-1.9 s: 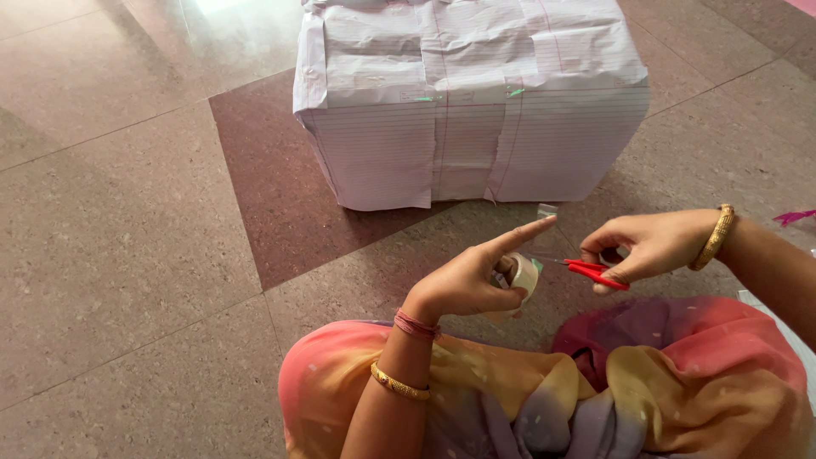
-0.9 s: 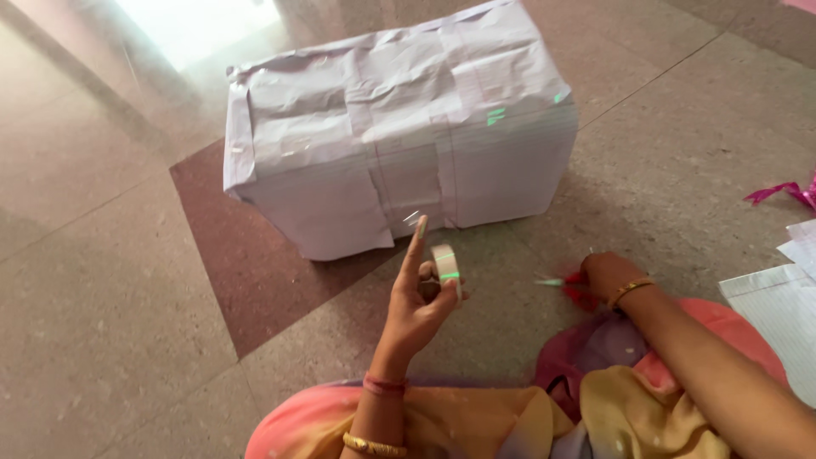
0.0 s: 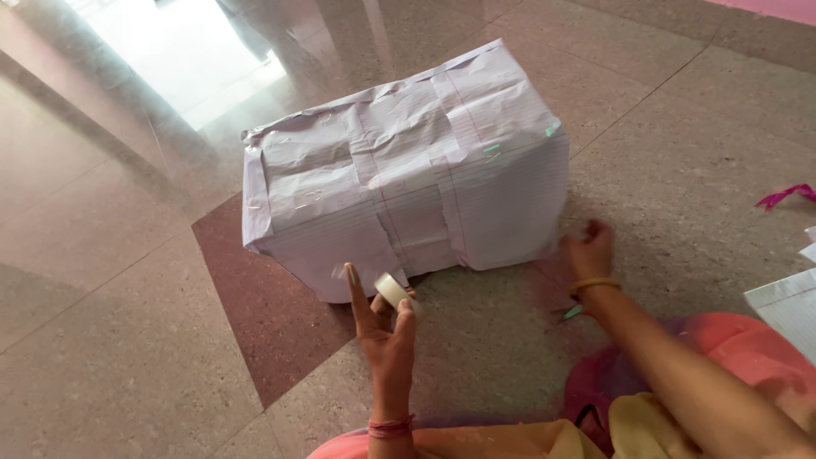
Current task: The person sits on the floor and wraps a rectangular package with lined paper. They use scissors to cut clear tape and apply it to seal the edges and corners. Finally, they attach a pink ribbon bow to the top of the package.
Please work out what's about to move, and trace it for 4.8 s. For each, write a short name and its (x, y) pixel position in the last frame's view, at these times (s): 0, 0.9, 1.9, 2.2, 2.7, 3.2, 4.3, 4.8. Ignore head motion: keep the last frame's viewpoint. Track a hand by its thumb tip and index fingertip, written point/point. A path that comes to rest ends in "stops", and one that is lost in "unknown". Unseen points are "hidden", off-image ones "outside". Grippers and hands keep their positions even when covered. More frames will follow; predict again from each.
package wrapped in lined paper: (408, 176) (399, 183) (426, 171) (419, 180) stops
roll of clear tape: (394, 295) (386, 201) (298, 174) (303, 201) (388, 420) (401, 429) outside outside
small piece of clear tape: (340, 272) (354, 225) (247, 160) (256, 173) (399, 295) (451, 295) (504, 310) (497, 318)
left hand: (406, 304)/(349, 266) (418, 233)/(355, 213) (321, 187)/(252, 156) (350, 220)/(269, 170) (447, 356)/(399, 286) (452, 378)/(410, 301) (427, 302)/(375, 283) (435, 322)/(406, 283)
right hand: (561, 238)/(592, 220) (442, 51)/(459, 26) (527, 118)/(552, 93) (500, 176)/(495, 160) (442, 289)/(429, 273) (480, 308)/(479, 306) (521, 313)/(516, 307) (510, 319)/(505, 312)

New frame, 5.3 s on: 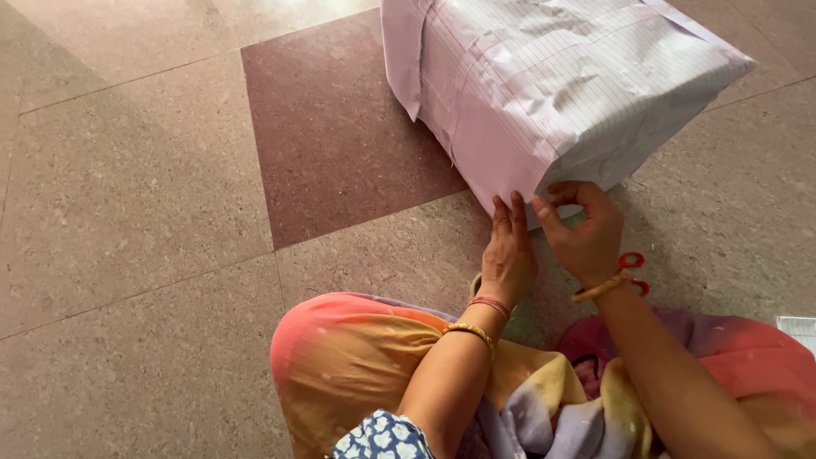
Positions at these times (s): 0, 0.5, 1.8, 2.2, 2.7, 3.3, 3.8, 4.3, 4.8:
roll of clear tape: (481, 288) (481, 288) (481, 288) (481, 288) (481, 288) (481, 288) (481, 288) (570, 352) (655, 327)
left hand: (523, 247)/(510, 192) (523, 243)/(516, 192) (526, 251)/(525, 191) (527, 251)/(527, 191) (531, 243)/(513, 190) (510, 212)/(510, 201) (498, 208)/(491, 186) (485, 220)/(486, 196) (512, 240)/(514, 221)
right hand: (537, 200)/(553, 194) (532, 189)/(554, 197) (566, 178)/(593, 178) (552, 188)/(583, 192) (568, 171)/(586, 178) (592, 204)/(561, 208) (585, 206)/(561, 201) (509, 282)/(510, 268) (548, 248)/(556, 222)

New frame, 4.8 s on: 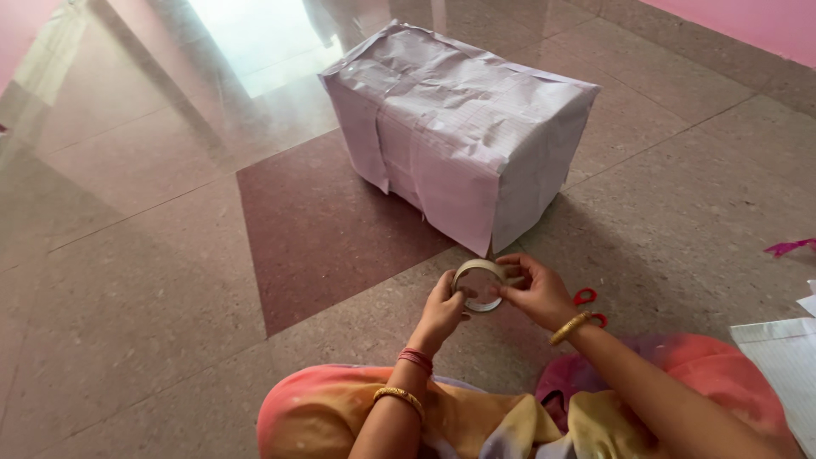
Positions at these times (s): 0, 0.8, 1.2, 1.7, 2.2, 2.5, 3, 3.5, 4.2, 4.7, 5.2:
roll of clear tape: (479, 284) (478, 274) (480, 279) (482, 264) (487, 251) (471, 247) (471, 254) (493, 267) (475, 272) (494, 299) (483, 309)
left hand: (465, 288)/(466, 272) (469, 281)/(468, 268) (470, 282)/(477, 282) (463, 269)/(482, 264) (472, 268)/(490, 253) (468, 269)/(466, 249) (478, 272)/(464, 255) (513, 302)/(505, 289) (508, 289)/(484, 286) (513, 311)/(492, 257) (508, 308)/(504, 273)
right hand: (494, 289)/(498, 266) (510, 289)/(503, 281) (516, 281)/(512, 280) (517, 286)/(517, 242) (530, 268)/(526, 233) (511, 284)/(517, 248) (516, 268)/(518, 265) (524, 266)/(527, 264) (529, 273)/(538, 274) (546, 261)/(554, 261) (524, 254)/(531, 252)

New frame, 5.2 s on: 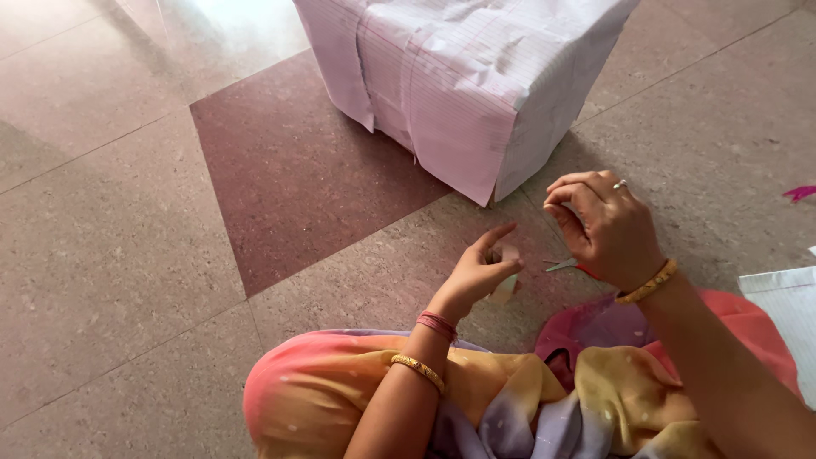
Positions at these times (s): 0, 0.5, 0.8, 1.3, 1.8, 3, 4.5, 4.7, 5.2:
red-handled scissors: (571, 264) (571, 264) (571, 264) (571, 264) (571, 264) (597, 239) (569, 220) (562, 238) (555, 250)
roll of clear tape: (502, 272) (503, 242) (513, 260) (515, 280) (504, 280) (493, 272) (490, 283) stops
left hand: (521, 266)/(514, 226) (527, 255)/(513, 198) (529, 260)/(526, 189) (533, 289)/(542, 189) (523, 283)/(520, 186) (512, 282)/(513, 185) (506, 289)/(516, 193) (505, 292)/(515, 198) (507, 292)/(521, 203)
right hand: (548, 206)/(557, 203) (540, 209)/(545, 198) (539, 200)/(544, 188) (545, 176)/(550, 166) (575, 216)/(568, 197) (603, 265)/(619, 252) (573, 234)/(580, 242) (559, 255)/(577, 243) (575, 262)/(575, 254)

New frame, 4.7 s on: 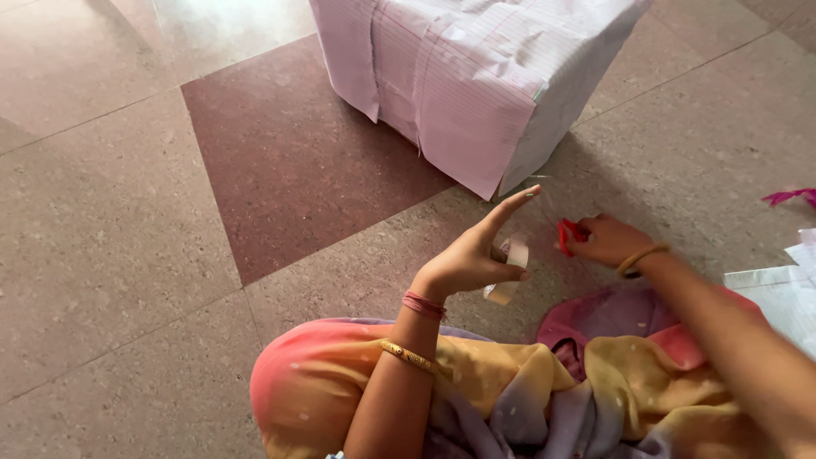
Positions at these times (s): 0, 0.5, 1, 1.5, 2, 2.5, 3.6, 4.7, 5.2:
roll of clear tape: (506, 272) (504, 271) (499, 274) (482, 279) (464, 273) (468, 268) stops
left hand: (520, 278)/(533, 186) (519, 280)/(537, 192) (518, 280)/(536, 204) (506, 282)/(513, 209) (485, 268)/(487, 205) (485, 260)/(490, 203) stops
right hand: (560, 248)/(576, 238) (572, 256)/(572, 248) (542, 225)/(536, 192) (545, 207)/(543, 201) (501, 188)/(504, 186) (498, 181)/(505, 182) (506, 176)/(510, 182) (535, 175)/(521, 178) (542, 176)/(537, 181)

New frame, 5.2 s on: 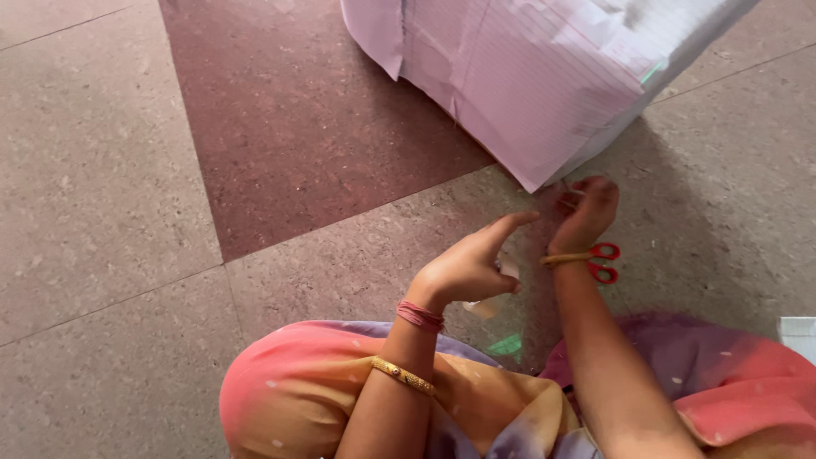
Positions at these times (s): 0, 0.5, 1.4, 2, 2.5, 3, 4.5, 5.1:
roll of clear tape: (491, 288) (490, 287) (494, 284) (505, 276) (538, 295) (544, 278) (551, 296) (528, 300)
left hand: (513, 288)/(534, 213) (512, 289)/(535, 214) (515, 287)/(536, 213) (514, 284)/(548, 201) (534, 321)/(574, 242) (550, 301)/(575, 233) (561, 314)/(589, 263) (546, 309)/(570, 267)
right hand: (599, 179)/(589, 181) (559, 181)/(565, 185) (572, 173)/(605, 174) (588, 184)/(569, 193) (555, 278)/(551, 272) (578, 285)/(584, 281) (604, 276)/(614, 270) (603, 266)/(611, 241)

